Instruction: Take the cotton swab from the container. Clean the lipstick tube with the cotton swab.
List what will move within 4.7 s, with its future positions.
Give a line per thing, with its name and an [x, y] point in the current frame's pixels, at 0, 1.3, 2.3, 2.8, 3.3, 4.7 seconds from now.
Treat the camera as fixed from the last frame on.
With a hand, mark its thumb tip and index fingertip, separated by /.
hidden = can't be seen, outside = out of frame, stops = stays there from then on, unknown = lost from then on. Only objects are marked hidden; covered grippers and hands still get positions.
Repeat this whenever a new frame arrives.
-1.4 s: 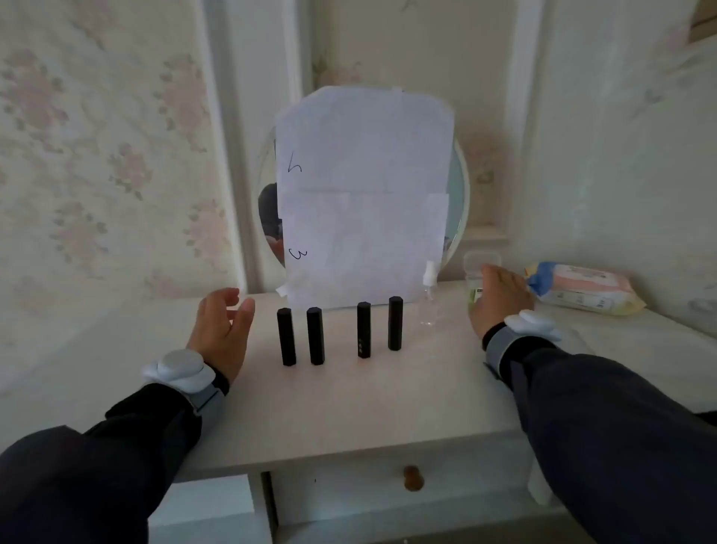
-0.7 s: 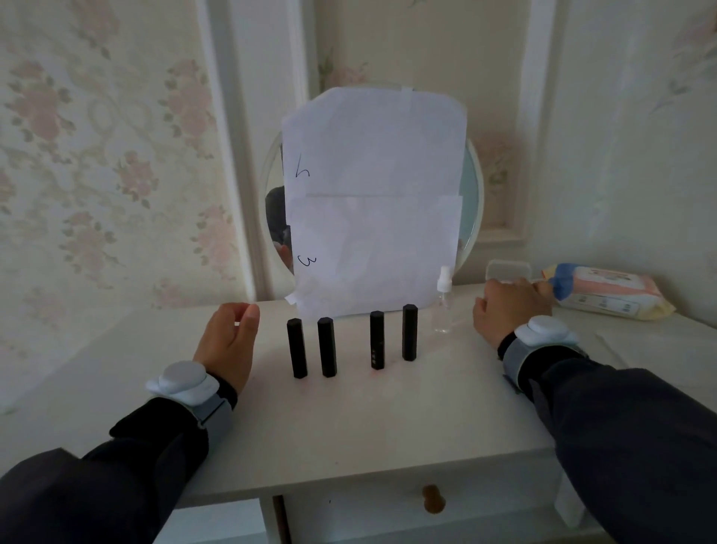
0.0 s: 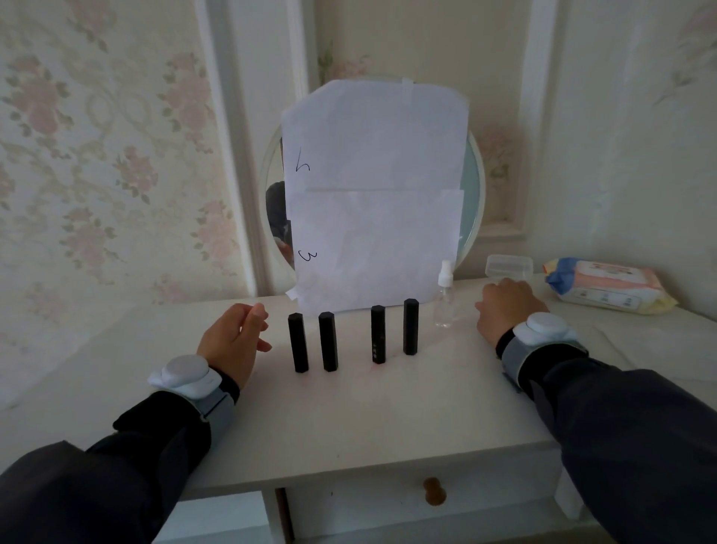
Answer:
white cotton swab: hidden hidden [495, 284] [497, 266] [474, 268] [288, 322]
left hand: [256, 302]/[267, 318] [265, 315]/[272, 328] [267, 317]/[272, 326] [265, 315]/[270, 323] [242, 304]/[252, 314] [252, 309]/[259, 312]
right hand: [481, 306]/[488, 300] [503, 294]/[493, 267] [511, 282]/[499, 268] [512, 259]/[504, 255] [499, 259]/[495, 245] [297, 323]/[296, 319]

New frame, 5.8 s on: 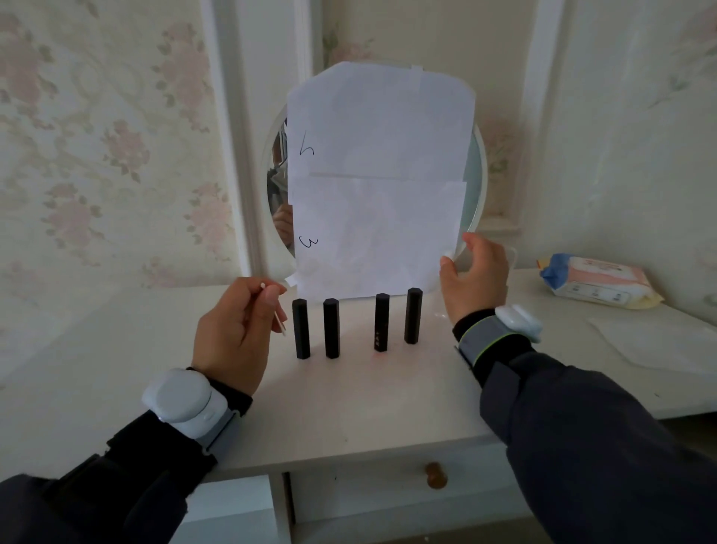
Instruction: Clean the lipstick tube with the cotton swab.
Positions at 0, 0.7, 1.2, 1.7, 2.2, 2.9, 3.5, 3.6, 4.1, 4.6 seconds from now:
white cotton swab: [274, 311] hidden hidden hidden hidden [282, 319] [283, 323] [282, 322] [278, 322] [288, 299]
small clear spray bottle: [446, 287] [445, 286] [441, 280] [348, 315] [336, 333] [338, 330] [337, 330] [336, 329] [337, 330] [352, 317]
left hand: [265, 286]/[280, 294] [279, 286]/[295, 286] [283, 292]/[299, 299] [317, 307]/[325, 299] [313, 312]/[317, 313] [307, 303]/[315, 309] [309, 306]/[323, 294] [308, 306]/[323, 300] [308, 310]/[320, 292] [290, 298]/[301, 314]
right hand: [446, 257]/[463, 236] [435, 275]/[441, 272] [448, 246]/[432, 241] [333, 299]/[339, 301] [308, 322]/[327, 316] [308, 327]/[326, 332] [313, 324]/[329, 340] [314, 324]/[330, 342] [319, 321]/[335, 346] [322, 304]/[343, 321]

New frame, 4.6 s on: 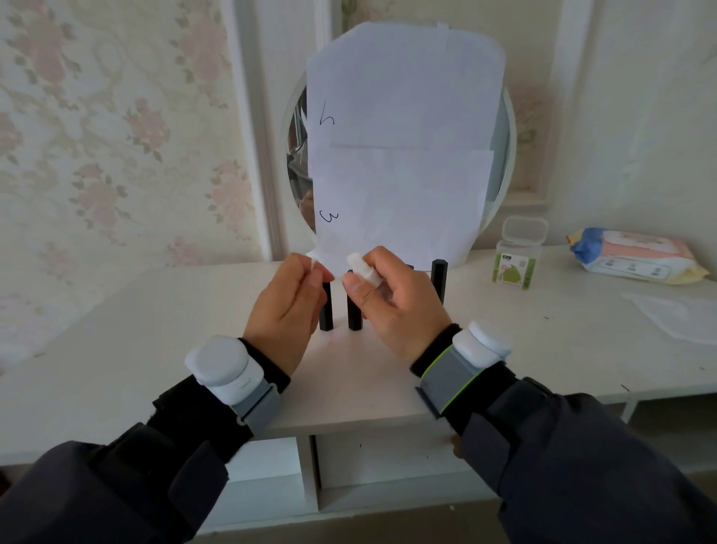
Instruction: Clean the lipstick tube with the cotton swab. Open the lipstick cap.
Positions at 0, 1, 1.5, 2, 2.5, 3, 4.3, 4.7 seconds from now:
small clear spray bottle: [378, 284] [378, 300] [376, 299] [375, 298] [374, 298] [377, 300] [422, 240] [491, 195]
left hand: [315, 266]/[326, 282] [342, 287]/[365, 289] [348, 298]/[360, 302] [345, 291]/[359, 302] [346, 296]/[357, 295] [348, 296]/[360, 300] [342, 292]/[355, 289] [337, 290]/[352, 286]
right hand: [347, 270]/[368, 289] [349, 277]/[375, 318] [351, 276]/[381, 317] [351, 273]/[376, 315] [347, 274]/[371, 314] [346, 279]/[378, 315] [406, 238]/[416, 281] [485, 209]/[486, 236]

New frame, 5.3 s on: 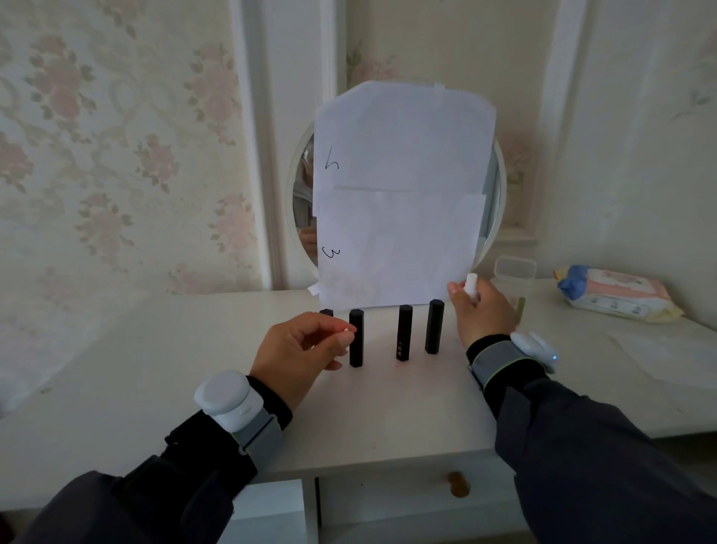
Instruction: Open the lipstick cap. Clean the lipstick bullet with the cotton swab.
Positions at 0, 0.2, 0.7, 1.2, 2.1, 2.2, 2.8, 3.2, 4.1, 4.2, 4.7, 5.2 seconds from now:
white cotton swab: [344, 340] [342, 341] [356, 356] [370, 334] [459, 290] [466, 294] [453, 321] [454, 308] [394, 348] stops
black lipstick tube: [434, 334] [434, 334] [434, 334] [434, 334] [434, 334] [434, 334] [435, 336] [436, 312] [389, 345] [388, 347] [386, 339] [382, 339]
black lipstick cap: [436, 313] [436, 313] [436, 313] [436, 313] [436, 313] [436, 313] [436, 313] [440, 289] [363, 330] [355, 326] [331, 316] [307, 354]
left hand: [346, 335]/[352, 332] [347, 334]/[352, 328] [348, 338]/[353, 333] [361, 326]/[361, 332] [346, 318]/[366, 330] [345, 319]/[366, 328] [352, 324]/[367, 333] [358, 328]/[370, 333] [364, 328]/[366, 325] [357, 318]/[357, 324] [326, 303]/[328, 313] [313, 348]/[315, 336]
right hand: [455, 282]/[461, 295] [454, 288]/[465, 299] [478, 276]/[481, 278] [378, 336]/[373, 337] [452, 298]/[451, 297] [446, 295]/[456, 288] [423, 323]/[435, 324] [421, 297]/[435, 307] [368, 345]/[369, 342] [368, 345]/[369, 340] [365, 343]/[374, 342] [368, 340]/[376, 341]

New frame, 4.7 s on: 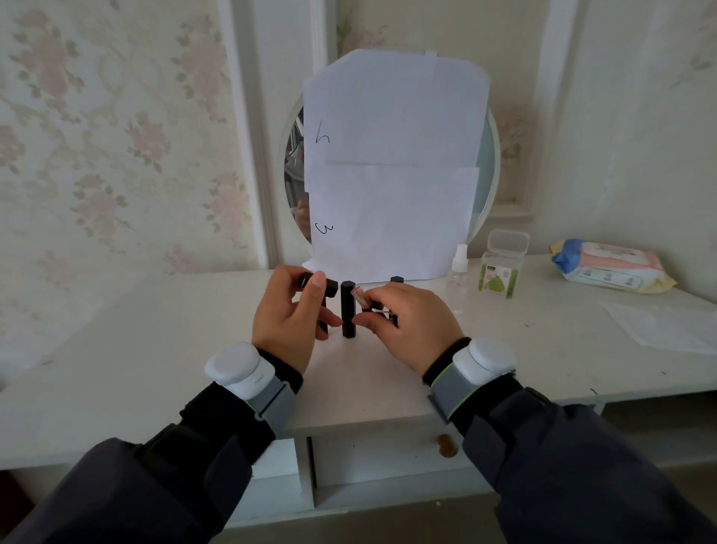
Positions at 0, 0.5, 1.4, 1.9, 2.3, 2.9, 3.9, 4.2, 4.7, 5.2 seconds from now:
white cotton swab: [382, 312] [383, 314] [364, 314] [359, 315] [359, 316] hidden [347, 288] [354, 312] [354, 320] [356, 319]
black lipstick tube: [373, 304] [367, 306] [337, 310] [339, 308] [338, 304] [334, 308] [313, 312] [315, 303] [324, 309] [326, 309]
black lipstick cap: [320, 285] [299, 324] [297, 344] hidden hidden hidden hidden hidden hidden hidden
left hand: [316, 272]/[318, 283] [305, 318]/[307, 307] [310, 308]/[309, 299] [339, 294]/[333, 297] [334, 290]/[335, 288] [332, 293]/[340, 290] [321, 290]/[334, 280] [321, 290]/[335, 283] [334, 294]/[343, 295] [333, 295]/[343, 288]
right hand: [355, 312]/[364, 311] [357, 308]/[366, 310] [323, 316]/[342, 306] [324, 314]/[341, 301] [325, 308]/[337, 302] [326, 305]/[334, 302] [351, 287]/[352, 295] [317, 322]/[344, 314] [321, 315]/[326, 318] [322, 316]/[321, 312]

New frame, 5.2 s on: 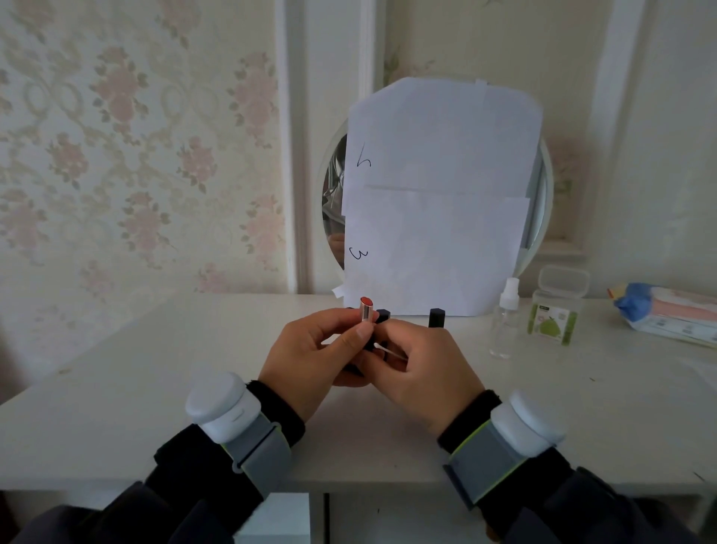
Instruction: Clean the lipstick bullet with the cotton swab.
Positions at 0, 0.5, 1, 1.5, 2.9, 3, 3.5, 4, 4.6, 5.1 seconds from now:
white cotton swab: [391, 352] [388, 314] [377, 316] [376, 329] [382, 318] [382, 318] [377, 334] [380, 321] [373, 329] [370, 332]
black lipstick tube: [366, 333] [352, 335] stops
left hand: [367, 323]/[379, 315] [365, 322]/[364, 307] [372, 326]/[365, 297] [370, 327]/[367, 298] [378, 338]/[369, 308] [378, 338]/[371, 309] [372, 333]/[364, 303] [363, 330]/[371, 311] [379, 342]/[369, 307] [368, 339]/[372, 311]
right hand: [353, 345]/[352, 341] [394, 312]/[381, 320] [386, 317]/[366, 309] [385, 329]/[364, 321] [392, 320]/[380, 317] [392, 319]/[380, 314] [381, 334]/[369, 335] [389, 322]/[380, 325] [382, 328]/[375, 332] [380, 332]/[371, 338]

